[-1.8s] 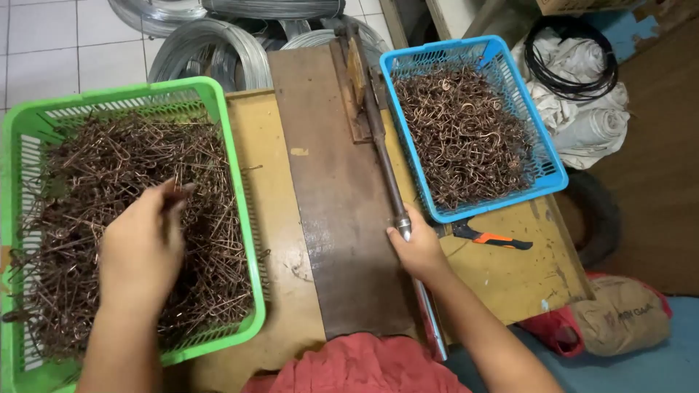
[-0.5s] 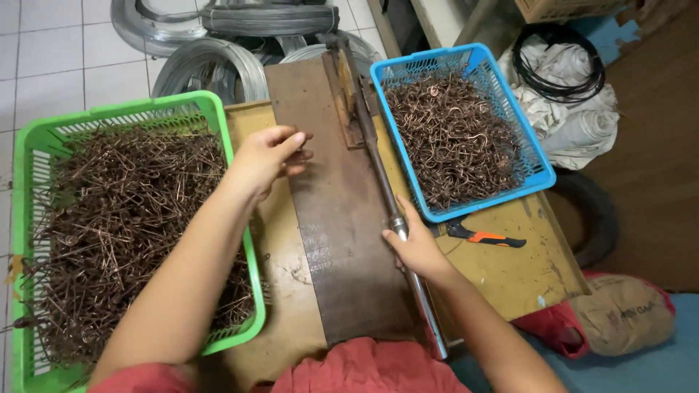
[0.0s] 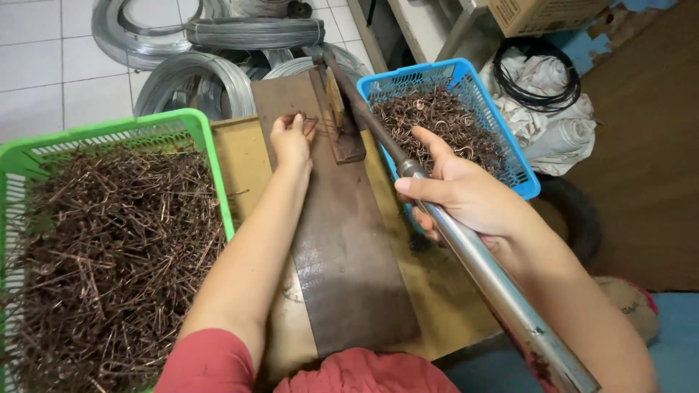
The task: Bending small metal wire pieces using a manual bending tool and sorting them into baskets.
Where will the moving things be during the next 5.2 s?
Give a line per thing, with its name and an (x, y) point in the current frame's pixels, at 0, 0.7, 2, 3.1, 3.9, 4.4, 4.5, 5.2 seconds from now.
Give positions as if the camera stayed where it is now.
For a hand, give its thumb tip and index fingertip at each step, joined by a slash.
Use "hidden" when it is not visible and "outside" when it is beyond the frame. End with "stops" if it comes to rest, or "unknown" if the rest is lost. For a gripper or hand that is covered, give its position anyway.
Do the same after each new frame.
long metal bending lever: (411, 170) (406, 181) (395, 227) (392, 232) (401, 225) (415, 169) (415, 186) (404, 230)
small copper wire piece: (311, 120) (330, 126) (337, 115) (337, 115) (333, 119) (336, 127) (335, 128) (349, 162)
left hand: (298, 114)/(295, 112) (322, 121)/(314, 124) (408, 154)/(428, 134) (429, 192)/(428, 159) (326, 123)/(325, 120) (331, 128)/(331, 127) (331, 129)/(332, 129) (338, 163)/(342, 160)
right hand: (401, 193)/(416, 139) (394, 201)/(404, 141) (382, 236)/(417, 190) (383, 246)/(397, 205) (384, 234)/(412, 180) (406, 183)/(426, 136) (406, 206)/(429, 152) (391, 243)/(409, 200)

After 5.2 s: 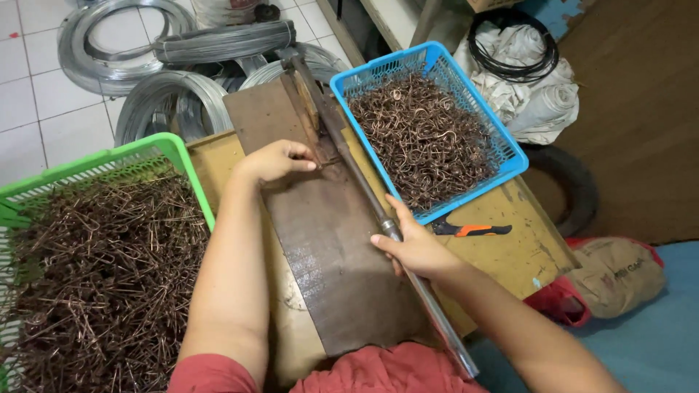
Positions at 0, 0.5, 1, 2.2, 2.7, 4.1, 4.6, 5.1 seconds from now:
long metal bending lever: (388, 226) (377, 234) (377, 232) (378, 233) (378, 235) (370, 198) (378, 213) (374, 226)
small copper wire piece: (323, 165) (409, 120) hidden hidden hidden hidden hidden hidden
small copper wire piece: hidden hidden hidden (175, 234) (213, 201) (295, 124) (304, 120) (305, 119)
left hand: (315, 167)/(319, 163) (407, 126)/(406, 124) (446, 179)/(434, 129) (181, 242)/(179, 248) (225, 208)/(203, 189) (283, 124)/(279, 126) (299, 120)/(295, 122) (303, 120)/(299, 119)
right hand: (375, 241)/(389, 195) (365, 243)/(376, 211) (365, 241)/(373, 223) (365, 243)/(375, 210) (357, 248)/(368, 215) (353, 220)/(362, 161) (365, 231)/(378, 182) (358, 241)/(372, 192)

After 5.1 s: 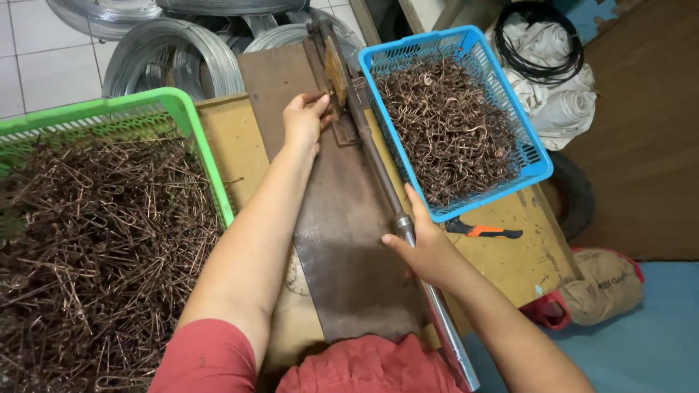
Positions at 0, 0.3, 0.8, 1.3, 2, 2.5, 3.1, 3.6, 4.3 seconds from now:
left hand: (327, 96)/(323, 94) (324, 96)/(320, 92) (325, 95)/(318, 83) (403, 128)/(413, 92) (431, 175)/(436, 133) (436, 176)/(428, 138) (362, 126)/(353, 109) (322, 106)/(327, 91) (324, 98)/(325, 96)

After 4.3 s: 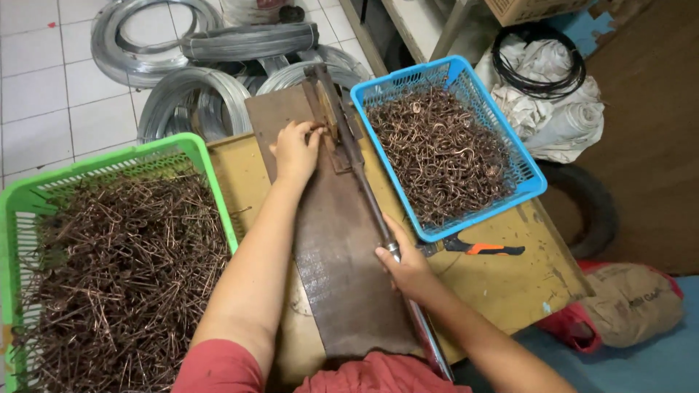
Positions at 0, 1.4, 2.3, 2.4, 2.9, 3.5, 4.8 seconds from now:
long metal bending lever: (391, 247) (391, 245) (400, 162) (406, 165) (400, 240) (388, 252) (384, 252)
small copper wire piece: (323, 127) (326, 128) (327, 137) (328, 138) (338, 146) (440, 134) hidden
left hand: (320, 130)/(321, 128) (325, 134)/(323, 127) (325, 140)/(324, 141) (325, 140)/(325, 141) (321, 134)/(330, 132) (442, 143)/(441, 141) (203, 233)/(186, 217)
right hand: (380, 250)/(385, 214) (382, 244)/(381, 217) (391, 169)/(405, 119) (399, 170)/(408, 123) (384, 251)/(389, 200) (378, 260)/(380, 216) (372, 262)/(377, 217)

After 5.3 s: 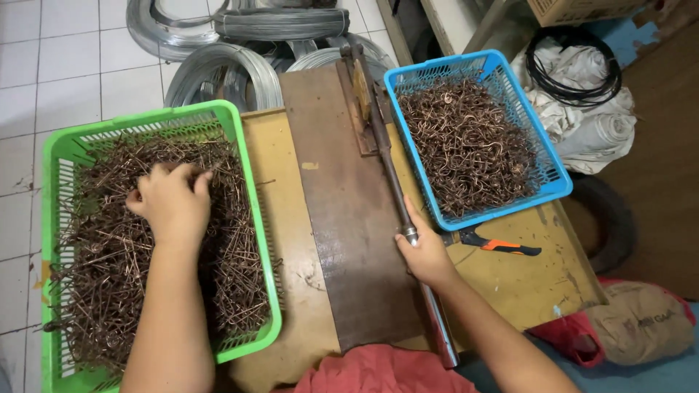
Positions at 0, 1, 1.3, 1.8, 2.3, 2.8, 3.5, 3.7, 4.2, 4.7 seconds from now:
long metal bending lever: (410, 231) (430, 190) (428, 195) (430, 202) (424, 218) (419, 224) (412, 225) stops
small copper wire piece: hidden (337, 132) (357, 120) (351, 118) (359, 114) (364, 114) stops
left hand: (206, 179)/(198, 174) (336, 131)/(335, 127) (353, 120)/(352, 116) (339, 121)/(342, 116) (355, 114)/(353, 111) (358, 116)/(358, 112) (440, 171)/(448, 144) (437, 173)/(445, 145) (433, 168)/(444, 140) (357, 118)/(340, 97)
right hand: (395, 240)/(402, 197) (416, 210)/(421, 155) (414, 217)/(418, 155) (416, 226)/(421, 162) (409, 236)/(414, 175) (407, 231)/(414, 183) (404, 230)/(422, 175) (403, 227)/(419, 179) (404, 224)/(418, 178) (404, 232)/(408, 187)

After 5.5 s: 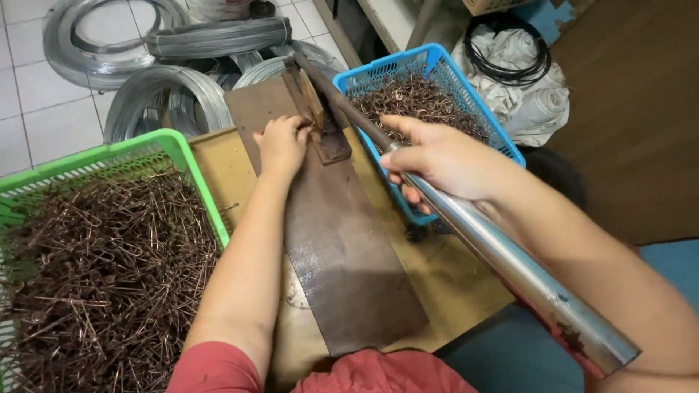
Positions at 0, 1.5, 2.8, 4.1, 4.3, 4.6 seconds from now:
long metal bending lever: (393, 151) (383, 236) stops
small copper wire piece: (312, 129) (426, 85) hidden hidden hidden hidden
left hand: (307, 129)/(308, 125) (425, 99)/(418, 84) (202, 268)/(190, 239) (195, 234)/(197, 228) (206, 254)/(201, 236) (214, 261)/(209, 253)
right hand: (389, 165)/(386, 121) (376, 245)/(375, 201) stops

